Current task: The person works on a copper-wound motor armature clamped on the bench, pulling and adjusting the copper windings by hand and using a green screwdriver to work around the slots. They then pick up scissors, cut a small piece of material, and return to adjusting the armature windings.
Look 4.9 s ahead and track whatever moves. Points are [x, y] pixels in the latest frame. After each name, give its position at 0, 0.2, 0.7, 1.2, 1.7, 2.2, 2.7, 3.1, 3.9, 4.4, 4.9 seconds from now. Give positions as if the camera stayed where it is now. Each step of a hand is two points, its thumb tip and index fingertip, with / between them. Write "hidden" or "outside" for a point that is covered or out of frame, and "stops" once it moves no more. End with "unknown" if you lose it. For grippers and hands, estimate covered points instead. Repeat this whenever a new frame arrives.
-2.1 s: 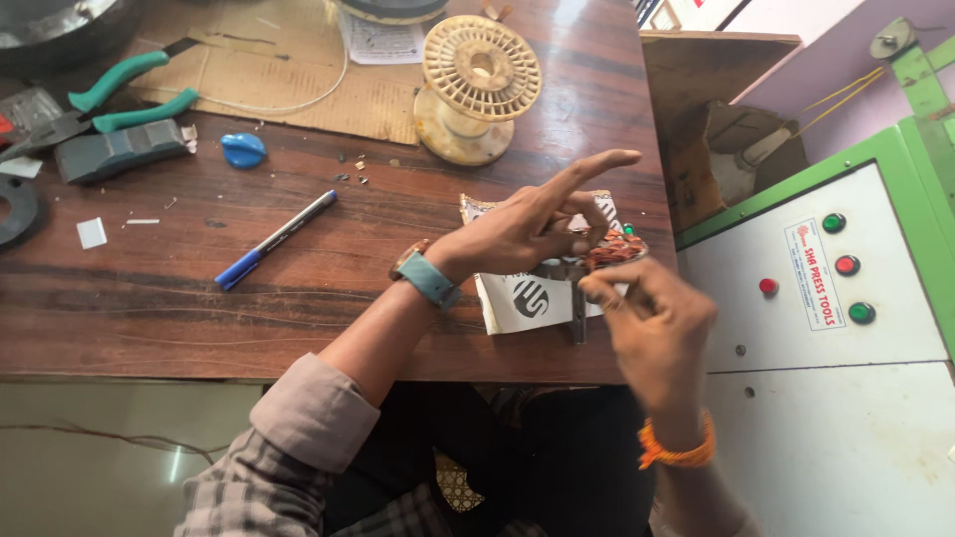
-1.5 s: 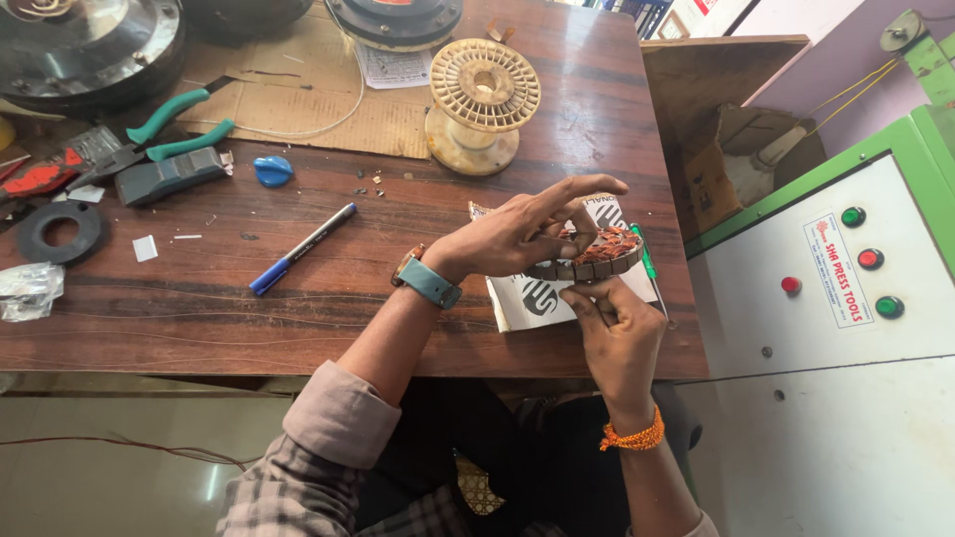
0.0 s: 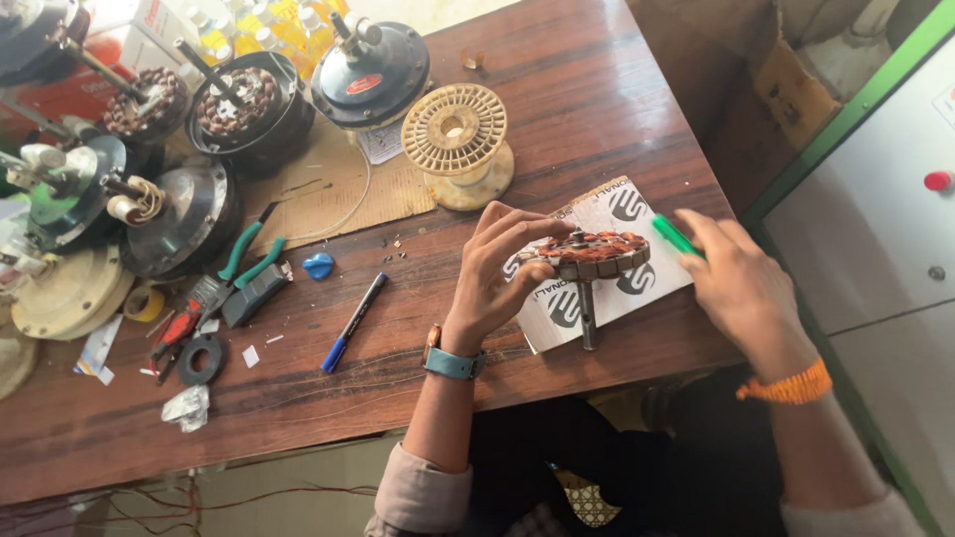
copper-wound motor armature: [591, 257] [590, 258] [622, 269] [633, 270] [636, 271] [634, 264] [642, 263] [633, 264] [633, 267] [626, 270] [625, 268]
green-handled screwdriver: [689, 249] [792, 243] [750, 315] [717, 302] [692, 322] [691, 323] [716, 324] [727, 267] [710, 251] [726, 275] [703, 250]
left hand: [560, 276]/[567, 226] [570, 280]/[572, 228] [635, 303]/[634, 232] [644, 303]/[645, 245] [640, 301]/[646, 246] [638, 298]/[640, 247] [653, 294]/[652, 244] [648, 292]/[649, 245] [645, 297]/[650, 246] [643, 302]/[650, 252] [644, 303]/[646, 252]
right hand: [684, 254]/[687, 213] [774, 267]/[774, 232] [742, 324]/[783, 284] [703, 305]/[753, 284] [688, 330]/[711, 284] [673, 325]/[694, 294] [701, 318]/[720, 294] [713, 262]/[724, 241] [678, 247]/[692, 218] [700, 275]/[709, 243] [676, 257]/[687, 221]

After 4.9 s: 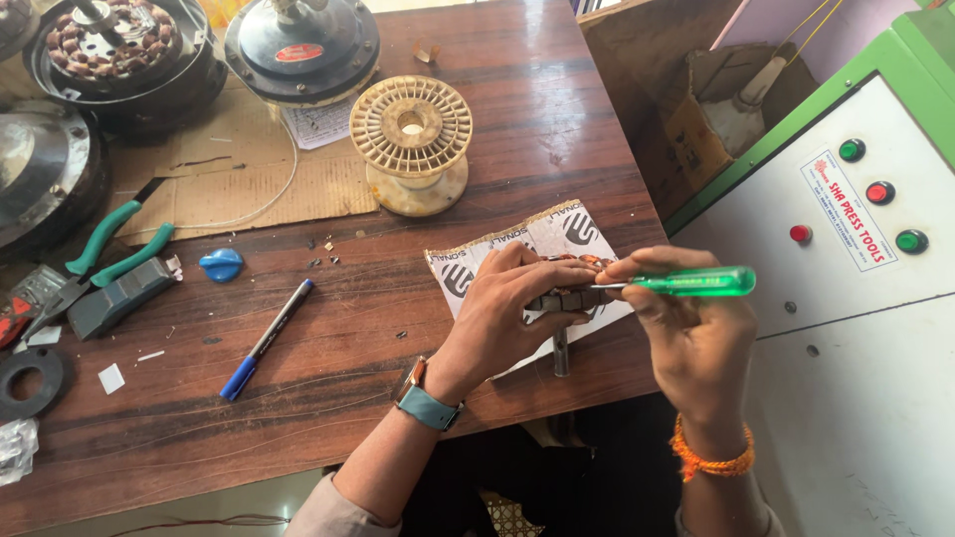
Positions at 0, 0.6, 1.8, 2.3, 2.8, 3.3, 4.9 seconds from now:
green-handled screwdriver: [666, 285] [736, 290] [693, 330] [675, 344] [698, 346] [660, 349] hidden
left hand: [586, 327]/[593, 278] [587, 329]/[597, 256] [575, 327]/[591, 271] [568, 323]/[595, 274] [576, 317]/[591, 275] [584, 318]/[608, 274] [152, 396]/[130, 376]
right hand: [632, 288]/[640, 253] [727, 286]/[717, 273] [671, 333]/[675, 313] [638, 337]/[649, 318] [669, 342]/[671, 319] [629, 342]/[641, 318] unknown

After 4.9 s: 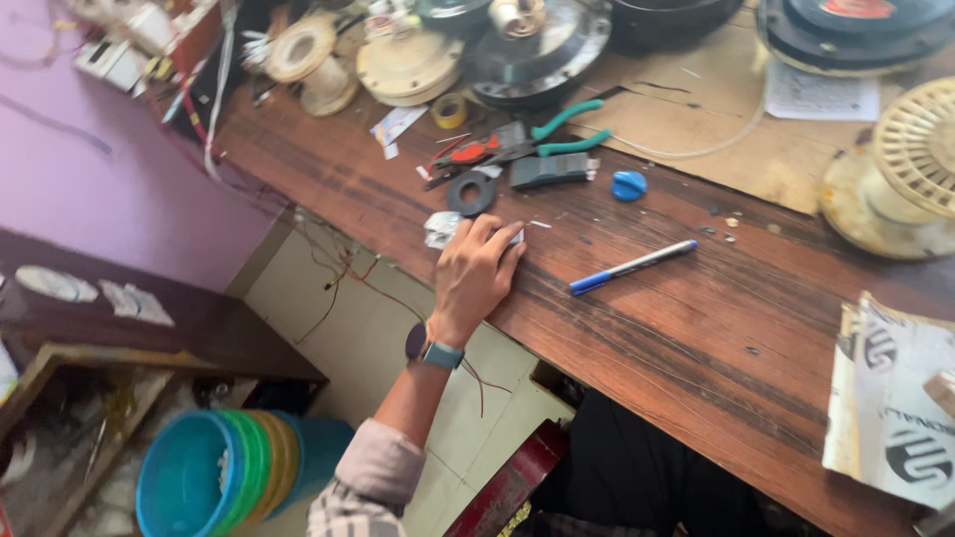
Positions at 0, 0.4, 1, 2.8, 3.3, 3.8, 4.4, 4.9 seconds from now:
small white paper piece: [516, 236] hidden hidden hidden outside outside outside outside
left hand: [520, 250]/[518, 227] [558, 382]/[570, 333] [817, 485]/[835, 449] [870, 505]/[850, 500] [909, 503]/[932, 518] outside outside outside

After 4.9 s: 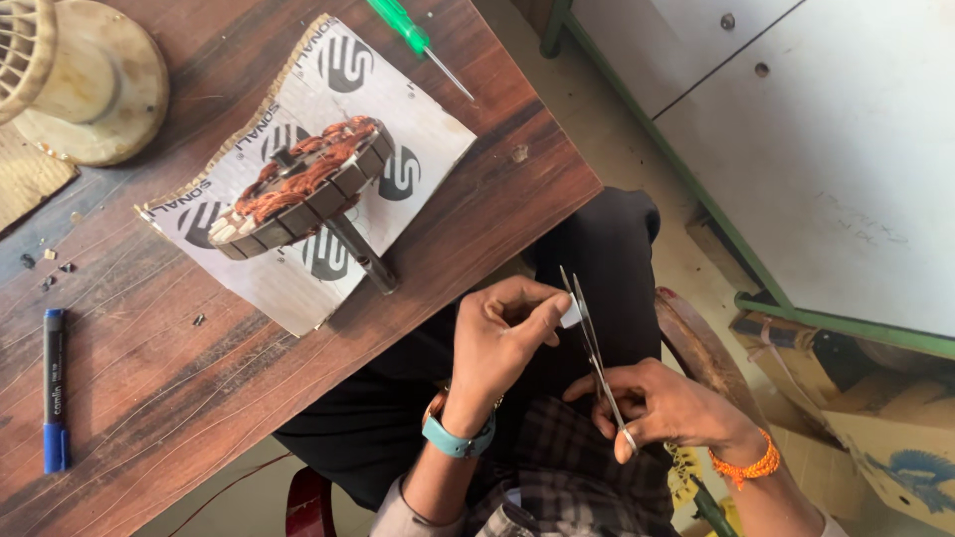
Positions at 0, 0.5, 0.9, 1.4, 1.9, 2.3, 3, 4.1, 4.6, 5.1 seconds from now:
small white paper piece: [570, 312] [571, 316] [569, 312] [568, 314] [565, 310] [560, 301] [563, 306] hidden [549, 315] [542, 313]
steel scissors: [595, 359] [591, 355] [591, 352] [590, 353] [590, 351] [588, 341] [746, 307] [694, 311] [600, 334] [569, 355]
left hand: [565, 300]/[565, 303] [565, 304]/[566, 305] [565, 301]/[565, 303] [564, 302]/[565, 304] [559, 297]/[560, 301] [552, 288]/[554, 289] [573, 313]/[575, 267] [606, 358]/[617, 357] [542, 314]/[548, 304] [534, 307]/[538, 300]
right hand: [616, 461]/[573, 404] [619, 455]/[566, 395] [612, 457]/[566, 389] [618, 455]/[566, 391] [608, 453]/[569, 391] [608, 433]/[572, 387] [641, 380]/[620, 318] [615, 348]/[623, 322] [589, 416]/[566, 369] [596, 466]/[553, 397]

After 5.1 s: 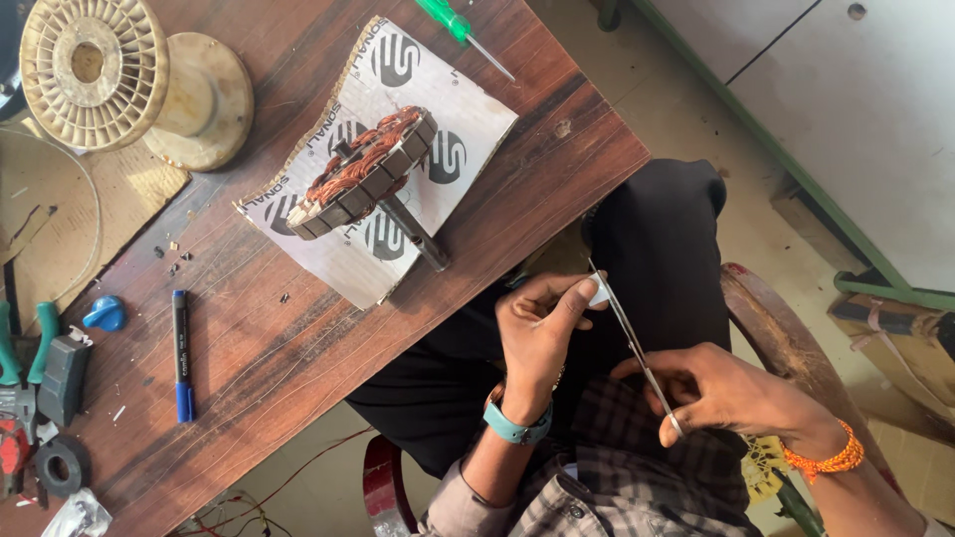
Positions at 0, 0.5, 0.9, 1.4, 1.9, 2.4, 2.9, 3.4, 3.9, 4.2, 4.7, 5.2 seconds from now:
small white paper piece: [598, 291] [599, 291] [593, 290] [582, 278] [586, 272] [597, 286] [594, 281] [584, 249] [637, 235] [636, 226] [639, 276] [623, 294]
steel scissors: [630, 334] [632, 335] [630, 335] [640, 321] [663, 323] [633, 335] [630, 334] [701, 296] [327, 345] [276, 328] stops
left hand: [589, 284]/[595, 277] [590, 283]/[594, 282] [585, 280]/[592, 282] [576, 269]/[580, 269] [586, 279]/[582, 258] [587, 285]/[590, 275] [582, 281]/[588, 274] [580, 261]/[585, 257] [623, 240]/[627, 221] [619, 229]/[631, 221] [628, 277]/[635, 276] [615, 292]/[622, 287]
right hand: [658, 446]/[615, 378] [652, 434]/[624, 372] [653, 427]/[626, 376] [658, 414]/[643, 388] [658, 410]/[628, 347] [654, 436]/[623, 368] [655, 423]/[635, 378] [688, 394]/[672, 365] [405, 383]/[409, 345] [380, 367]/[346, 353] [639, 285]/[639, 263] [630, 297]/[634, 290]

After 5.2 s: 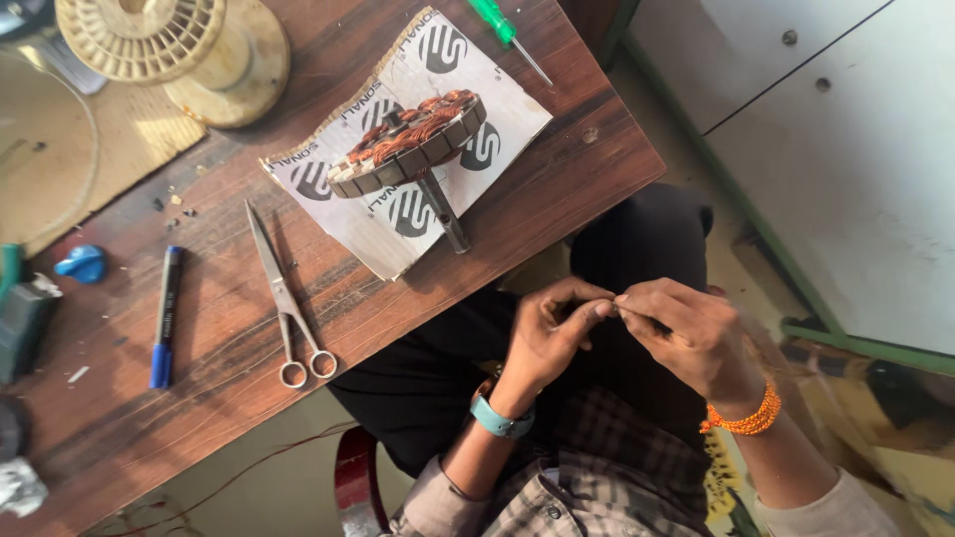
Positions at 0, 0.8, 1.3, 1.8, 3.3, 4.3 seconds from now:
small white paper piece: [615, 304] [610, 306] hidden hidden [604, 327] [621, 313]
left hand: [608, 303]/[612, 299] [604, 314]/[599, 306] [607, 314]/[606, 299] [602, 304]/[599, 297] [600, 326]/[597, 326] [599, 323]/[601, 301]
right hand: [621, 307]/[626, 301] [610, 306]/[608, 302] [615, 299]/[618, 274] [612, 302]/[616, 290] [611, 324]/[609, 318] [634, 311]/[618, 296]

